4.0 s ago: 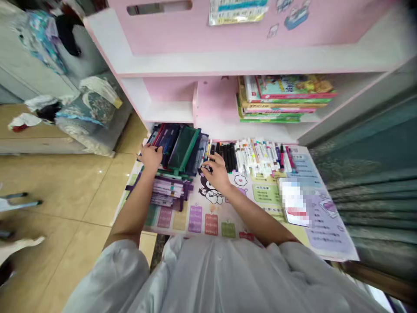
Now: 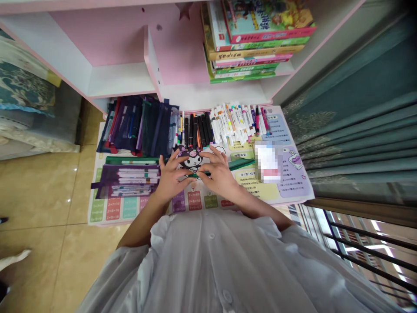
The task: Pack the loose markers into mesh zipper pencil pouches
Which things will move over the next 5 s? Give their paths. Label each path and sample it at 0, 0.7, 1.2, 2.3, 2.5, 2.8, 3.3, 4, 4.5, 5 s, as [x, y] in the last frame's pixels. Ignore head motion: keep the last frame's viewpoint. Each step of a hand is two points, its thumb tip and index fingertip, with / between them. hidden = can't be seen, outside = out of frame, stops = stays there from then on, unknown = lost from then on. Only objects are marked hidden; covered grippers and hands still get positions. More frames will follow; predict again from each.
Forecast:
right hand: [199, 172]/[200, 177] [201, 175]/[201, 179] [201, 175]/[201, 180] [208, 173]/[208, 178] [208, 173]/[208, 178] [211, 172]/[210, 177] [214, 171]/[214, 176] [215, 172]/[216, 177] [219, 171]/[220, 175] [224, 170]/[224, 174]

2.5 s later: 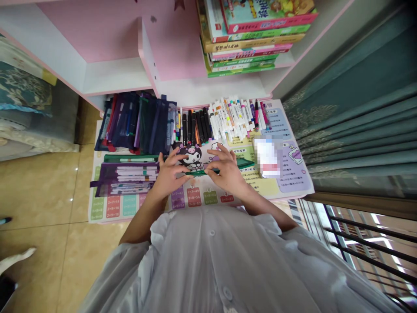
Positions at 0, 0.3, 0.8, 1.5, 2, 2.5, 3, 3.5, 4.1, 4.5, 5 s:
right hand: [207, 170]/[207, 175] [209, 169]/[209, 174] [212, 168]/[213, 172] [214, 168]/[214, 173] [218, 167]/[219, 172] [222, 166]/[222, 170] [226, 164]/[225, 169] [231, 162]/[232, 166] [239, 160]/[239, 164] [244, 158]/[244, 162] [250, 155]/[249, 158]

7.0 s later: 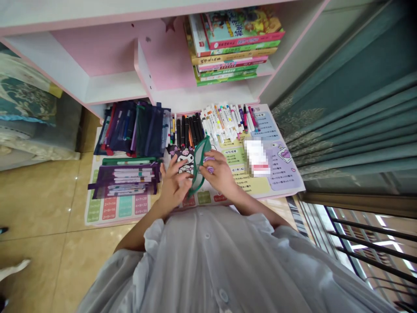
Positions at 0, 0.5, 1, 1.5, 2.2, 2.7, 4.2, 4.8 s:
green mesh zipper pouch: [199, 167] [191, 170] stops
black marker: hidden hidden hidden hidden hidden [190, 160] [185, 172] [184, 172]
left hand: [194, 179]/[193, 180] [183, 167]/[180, 174] [184, 169]/[180, 177] [183, 167]/[179, 176] [179, 167]/[179, 176] [179, 167]/[178, 174] stops
right hand: [201, 167]/[203, 173] [198, 170]/[200, 176] [198, 173]/[201, 176] [188, 138]/[191, 139] [183, 135]/[190, 128] [188, 159]/[192, 164] [183, 132]/[186, 131] [180, 132]/[184, 128]

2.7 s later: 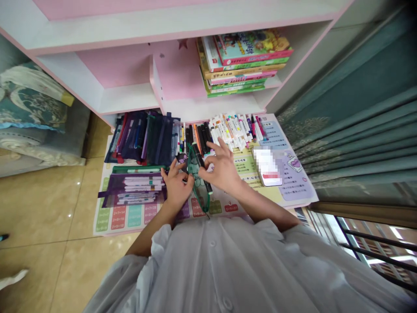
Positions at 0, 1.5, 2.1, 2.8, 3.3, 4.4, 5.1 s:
black marker: [203, 169] [197, 181] [196, 181] hidden hidden [194, 180] [194, 180]
black marker: hidden [188, 140] [191, 135] [201, 176] [198, 176] stops
right hand: [201, 168]/[206, 173] [192, 140]/[195, 139] [190, 140]/[194, 136] [202, 176]/[205, 182] [199, 180]/[201, 183] [188, 139]/[193, 137] [184, 140]/[193, 134]

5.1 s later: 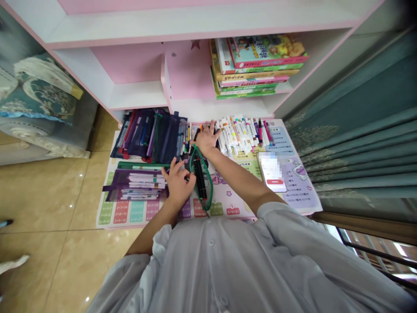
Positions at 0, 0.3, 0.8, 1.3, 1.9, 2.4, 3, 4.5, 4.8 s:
black marker: [197, 136] [198, 133] [205, 174] [201, 177] [203, 181] [202, 179] [202, 178] hidden hidden
white marker: [190, 137] [190, 137] [190, 137] [190, 137] [190, 137] [190, 137] [191, 137] [202, 176] [201, 177]
right hand: [190, 139]/[199, 135] [193, 134]/[199, 134] [204, 162]/[207, 168] [197, 177]/[202, 177] [199, 168]/[202, 171] [196, 134]/[198, 134] [190, 137]/[196, 132] [201, 181]/[204, 183] [204, 156]/[206, 160]

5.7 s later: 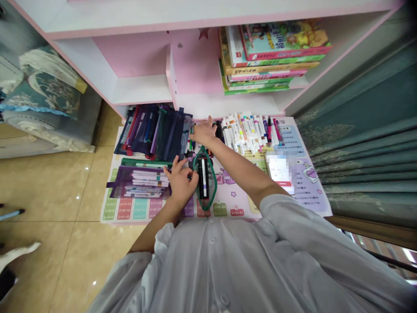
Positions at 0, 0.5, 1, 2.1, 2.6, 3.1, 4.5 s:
gray and blue marker: [192, 137] [200, 131] [207, 173] [211, 178] [210, 177] [209, 177] hidden
yellow and black marker: hidden [195, 136] [195, 136] [195, 136] [195, 136] [196, 136] [210, 176]
right hand: [190, 136]/[195, 131] [198, 131]/[201, 133] [207, 175]/[210, 179] [211, 147]/[212, 151] [195, 134]/[199, 130] [194, 135]/[198, 129] [209, 174]/[211, 178]

